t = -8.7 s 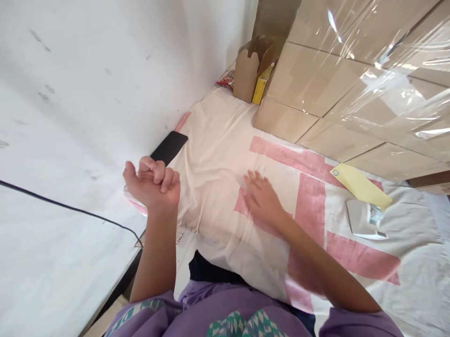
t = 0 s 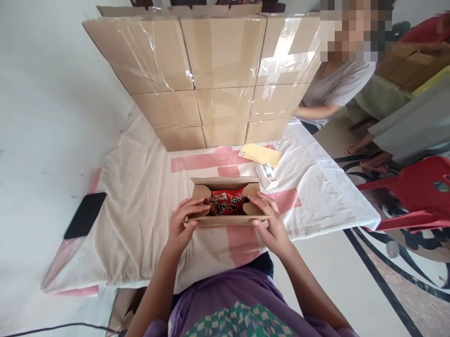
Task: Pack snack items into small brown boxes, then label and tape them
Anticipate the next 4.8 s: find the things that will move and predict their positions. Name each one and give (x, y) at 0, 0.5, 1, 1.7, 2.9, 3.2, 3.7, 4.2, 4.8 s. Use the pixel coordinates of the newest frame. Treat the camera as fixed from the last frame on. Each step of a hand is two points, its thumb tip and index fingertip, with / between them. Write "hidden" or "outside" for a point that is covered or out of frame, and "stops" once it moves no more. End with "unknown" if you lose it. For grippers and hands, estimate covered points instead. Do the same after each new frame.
small brown cardboard box: (226, 203) (222, 201) (225, 196) (224, 190) (221, 186) (217, 190) (216, 186) (210, 189) (210, 189)
left hand: (198, 221)/(203, 211) (195, 203)/(184, 182) (233, 211)/(226, 189) (227, 204)/(225, 185) (234, 206)/(230, 188) (279, 213)/(279, 189) (221, 200)/(220, 183) (273, 193)/(273, 173) (273, 189)/(269, 169)
right hand: (250, 218)/(248, 198) (248, 192)/(248, 173) (248, 191)/(243, 190) (278, 176)/(276, 177) (273, 176)/(274, 182) (276, 175)/(277, 182) (275, 176)/(274, 183) (275, 178)/(279, 182) (278, 181)/(276, 185)

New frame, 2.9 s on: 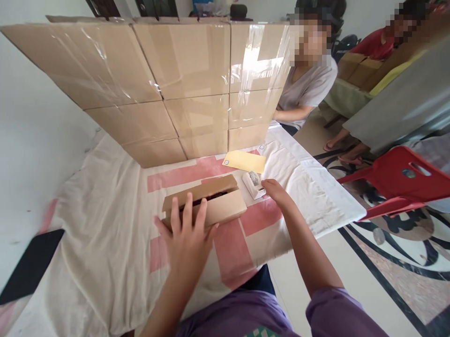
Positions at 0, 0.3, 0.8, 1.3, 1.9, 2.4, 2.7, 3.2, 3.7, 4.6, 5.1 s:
small brown cardboard box: (205, 204) (200, 209) (198, 205) (190, 212) stops
left hand: (218, 228)/(212, 209) (270, 225)/(267, 199) (204, 222)/(199, 204) (262, 203)/(259, 181) (262, 197)/(255, 177) (264, 195)/(250, 174) stops
right hand: (260, 184)/(261, 190) (262, 183)/(264, 190) (262, 184)/(261, 191) (262, 187)/(266, 191) (265, 189)/(264, 193) (264, 189)/(263, 194) (265, 192)/(265, 198) (268, 197)/(267, 203) unknown

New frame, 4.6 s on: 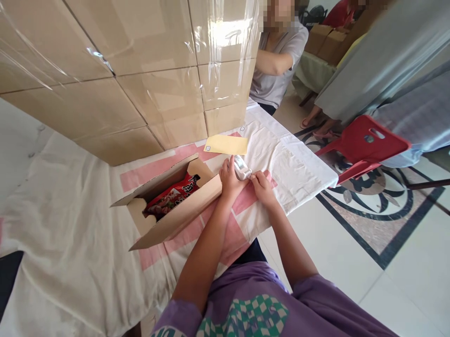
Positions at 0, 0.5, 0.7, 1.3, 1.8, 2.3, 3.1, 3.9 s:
strip of clear tape: hidden hidden hidden hidden (252, 179) (253, 185) (198, 192) (202, 184)
left hand: (249, 176)/(233, 156) (250, 175)/(233, 156) (250, 175)/(233, 157) (248, 175)/(232, 156) (250, 176)/(233, 156) (176, 221)/(169, 201) (141, 214)/(118, 201) (145, 217)/(149, 183)
right hand: (252, 175)/(251, 181) (252, 174)/(250, 181) (249, 175)/(249, 182) (249, 175)/(253, 182) (254, 177)/(256, 185) (256, 182)/(254, 187) (201, 189)/(202, 196) (206, 183)/(204, 185)

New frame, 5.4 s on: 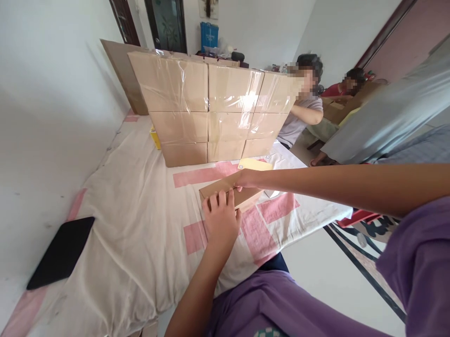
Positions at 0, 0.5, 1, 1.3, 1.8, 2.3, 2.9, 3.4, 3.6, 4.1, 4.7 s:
small brown cardboard box: (229, 194) (231, 195) (230, 193) (233, 193) (232, 191) (236, 188) (237, 188) (226, 188) (225, 189) (227, 190) (232, 188)
small white label sticker: (270, 157) (270, 157) (270, 157) (270, 157) (270, 157) (270, 157) (268, 157) (267, 180) (257, 187) (255, 187) (253, 192)
strip of clear tape: (233, 188) (237, 190) (241, 192) (241, 186) (240, 186) (243, 181) stops
left hand: (235, 207)/(231, 190) (235, 208)/(232, 190) (235, 209)/(232, 191) (234, 208)/(231, 191) (234, 207)/(231, 192) (234, 208)/(232, 190) (231, 208)/(234, 186) (218, 203)/(219, 182) (216, 204)/(218, 183) (218, 204)/(223, 183) (218, 205)/(222, 185)

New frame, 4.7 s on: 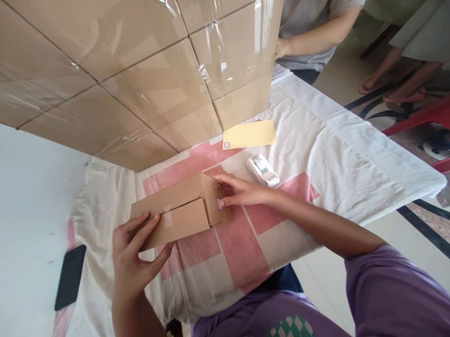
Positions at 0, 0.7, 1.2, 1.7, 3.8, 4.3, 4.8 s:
small brown cardboard box: (181, 211) (185, 216) (175, 256) (365, 168) (117, 129) stops
small brown cardboard box: hidden hidden hidden hidden (91, 121) (83, 113) (85, 129)
yellow snack carton: hidden hidden hidden hidden (108, 131) (107, 129) (95, 142)
small white label sticker: (220, 203) (224, 213) (235, 247) hidden hidden hidden hidden
left hand: (169, 236)/(157, 214) (171, 239)/(163, 219) (129, 223)/(140, 208) (362, 115)/(350, 121) (102, 141)/(103, 137) (106, 142)/(104, 137) (79, 148)/(83, 147)
right hand: (217, 207)/(207, 182) (225, 223)/(204, 187) (235, 260)/(214, 196) (382, 224)/outside (88, 141)/(104, 123) (78, 124)/(96, 117) (98, 128)/(104, 124)

